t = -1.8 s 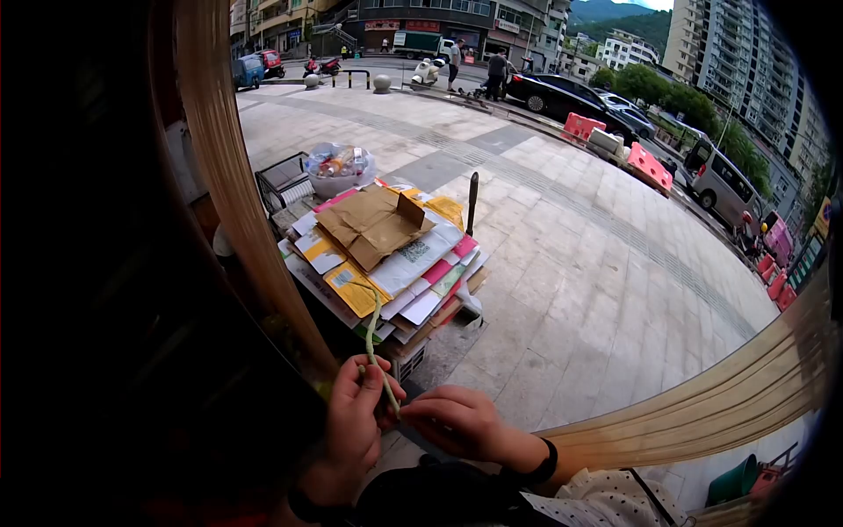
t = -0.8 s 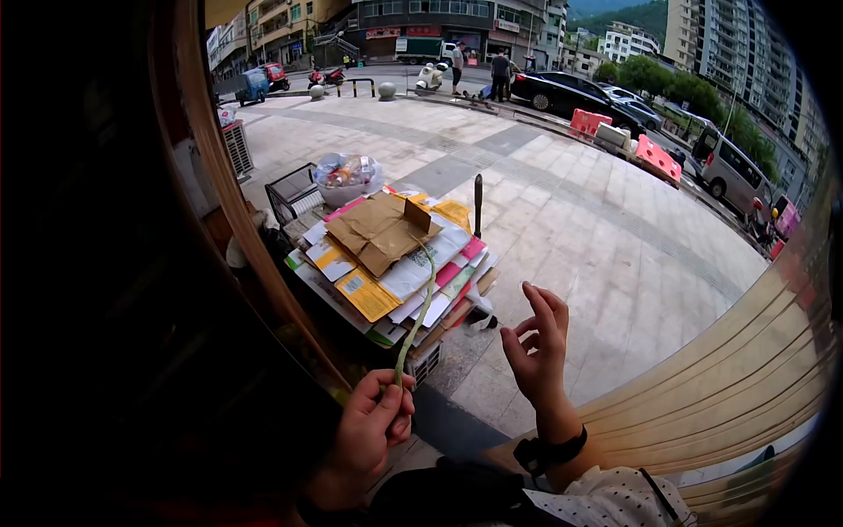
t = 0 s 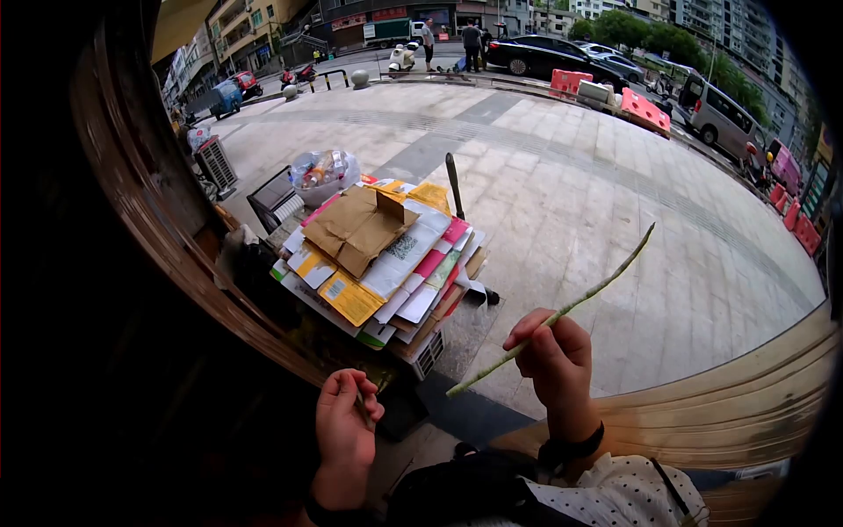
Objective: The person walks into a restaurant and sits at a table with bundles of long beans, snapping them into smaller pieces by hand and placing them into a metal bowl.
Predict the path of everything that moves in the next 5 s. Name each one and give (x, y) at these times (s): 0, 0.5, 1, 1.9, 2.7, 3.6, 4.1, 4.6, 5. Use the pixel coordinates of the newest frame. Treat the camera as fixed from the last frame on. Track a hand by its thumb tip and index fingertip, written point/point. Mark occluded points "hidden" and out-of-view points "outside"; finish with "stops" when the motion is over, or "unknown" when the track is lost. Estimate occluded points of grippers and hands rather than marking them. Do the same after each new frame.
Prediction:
green long bean: (560, 314) (471, 365) (466, 420) (431, 422) (413, 438) (416, 443) (448, 471) (408, 453) (372, 440)
left hand: (346, 371)/(361, 376) (420, 420)/(438, 434) (374, 415)/(392, 428) (415, 445)/(425, 435) (400, 440)/(409, 440) (413, 453)/(422, 452) (474, 482)/(469, 481) (375, 414)/(423, 412) (397, 431)/(402, 422)
right hand: (542, 329)/(516, 333) (458, 382)/(445, 382) (442, 432)/(431, 422) (427, 454)/(418, 434) (433, 436)/(425, 425) (433, 453)/(427, 443) (452, 427)/(444, 433) (427, 444)/(420, 433) (423, 460)/(422, 438)

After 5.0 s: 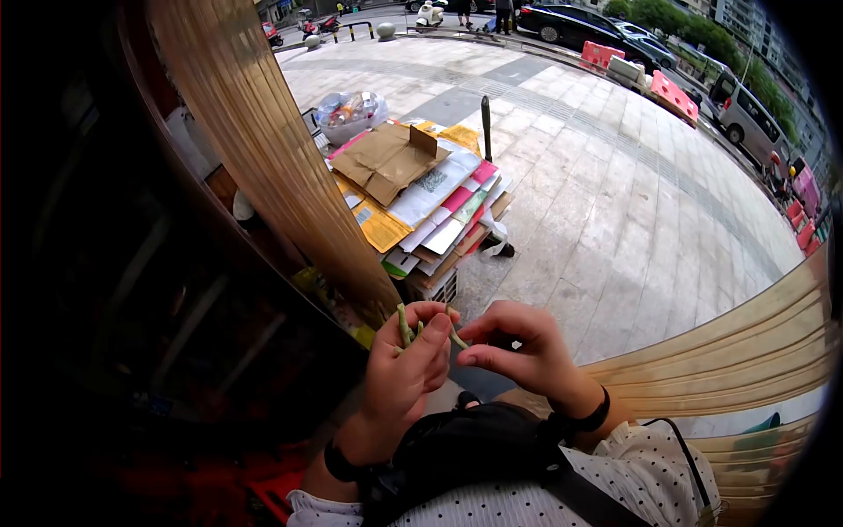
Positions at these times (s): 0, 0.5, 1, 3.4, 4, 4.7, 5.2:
green long bean: (416, 332) (435, 326) (418, 315) hidden hidden hidden hidden
left hand: (445, 319)/(449, 313) (462, 315)/(465, 322) (426, 282)/(437, 282) unknown
right hand: (466, 356)/(467, 332) (483, 331)/(482, 321) (631, 211)/(620, 200) unknown

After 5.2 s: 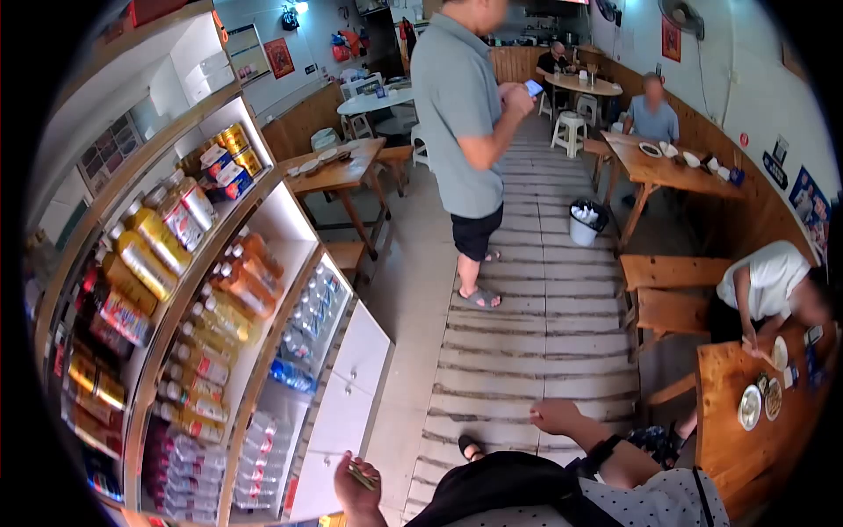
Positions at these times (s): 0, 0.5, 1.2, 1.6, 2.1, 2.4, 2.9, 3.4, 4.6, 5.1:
green long bean: (361, 477) (331, 235) (358, 147) (399, 119) (420, 96) (421, 97) (449, 76) (441, 73) (437, 68) (414, 68)
left hand: (344, 455)/(348, 456) (333, 222)/(336, 221) (359, 139)/(359, 141) (403, 112)/(403, 114) (421, 93)/(421, 94) (420, 93)/(420, 94) (450, 74)/(450, 75) (440, 71)/(440, 71) (433, 68)/(434, 68) (411, 68)/(411, 68)
right hand: (532, 418)/(535, 416) (549, 398)/(553, 399) (458, 218)/(459, 223) (470, 180)/(471, 182) (503, 135)/(502, 134) (495, 119)/(497, 122) (500, 118)/(500, 119) (500, 86)/(500, 86) (480, 74)/(481, 75) (447, 81)/(448, 81)

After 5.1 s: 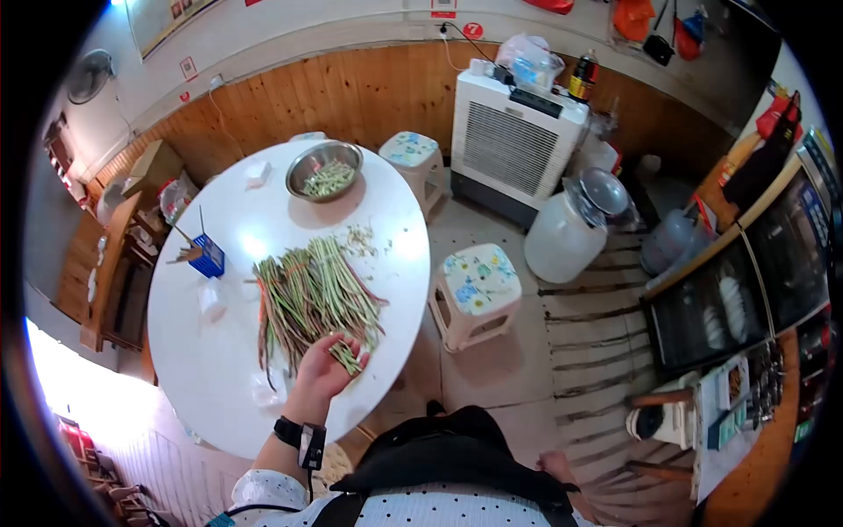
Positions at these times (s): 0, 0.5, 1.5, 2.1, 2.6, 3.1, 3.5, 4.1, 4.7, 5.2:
green long bean: (346, 356) (318, 175) hidden hidden hidden hidden hidden hidden hidden hidden
pale green long bean: hidden hidden hidden hidden hidden (352, 271) (347, 284) (363, 210) (339, 217) (344, 222)
left hand: (339, 336)/(344, 338) (293, 162)/(307, 164) (436, 369)/(440, 374) (444, 332)/(439, 355) (453, 326)/(449, 355) (462, 324)/(457, 351) (482, 339)/(481, 351) (342, 204)/(327, 210) (342, 220)/(334, 223) (345, 221)/(341, 222)
right hand: (542, 458)/(538, 461) (522, 294)/(523, 300) (373, 217)/(356, 203) (383, 207)/(357, 208) (387, 203)/(367, 201) (346, 242)/(341, 241) (338, 263)/(334, 266) (355, 213)/(352, 216) (344, 212)/(330, 209) (343, 212)/(341, 213)

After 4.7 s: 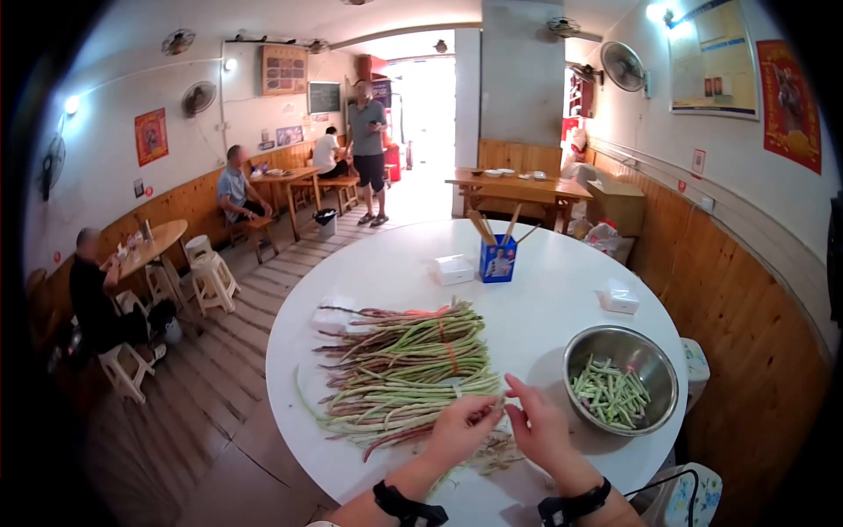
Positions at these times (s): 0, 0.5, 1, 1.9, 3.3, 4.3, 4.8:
pale green long bean: (502, 402) (491, 411) (498, 410) (499, 412) (500, 404) (492, 414) (553, 378)
left hand: (497, 408)/(497, 396) (494, 413)/(493, 406) (493, 414)/(494, 405) (487, 419)/(496, 410) (493, 409)/(496, 401) (424, 377)/(427, 371) (504, 418)/(501, 418)
right hand: (510, 410)/(509, 383) (509, 409)/(504, 403) (506, 406)/(505, 405) (507, 414)/(505, 410) (508, 404)/(506, 412) (498, 421)/(491, 390) (536, 385)/(526, 389)

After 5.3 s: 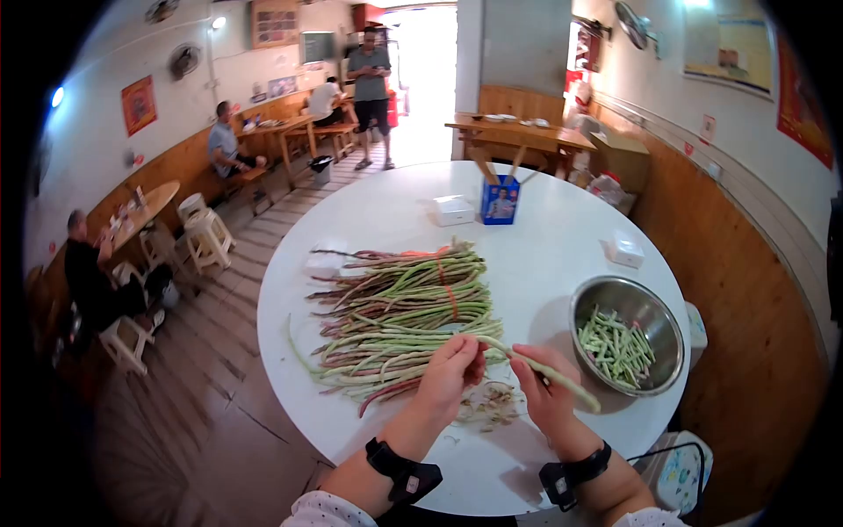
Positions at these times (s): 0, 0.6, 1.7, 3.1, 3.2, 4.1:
pale green long bean: (529, 362) (535, 350) (507, 367) (512, 356) (500, 365) (468, 343)
left hand: (473, 340)/(484, 348) (495, 359)/(511, 358) (478, 342)/(485, 354) (504, 372)/(504, 381) (506, 380)/(506, 385) (477, 340)/(481, 351)
right hand: (516, 364)/(519, 351) (532, 347)/(523, 358) (504, 366)/(505, 350) (511, 357)/(502, 353) (507, 360)/(499, 360) (495, 372)/(499, 348)

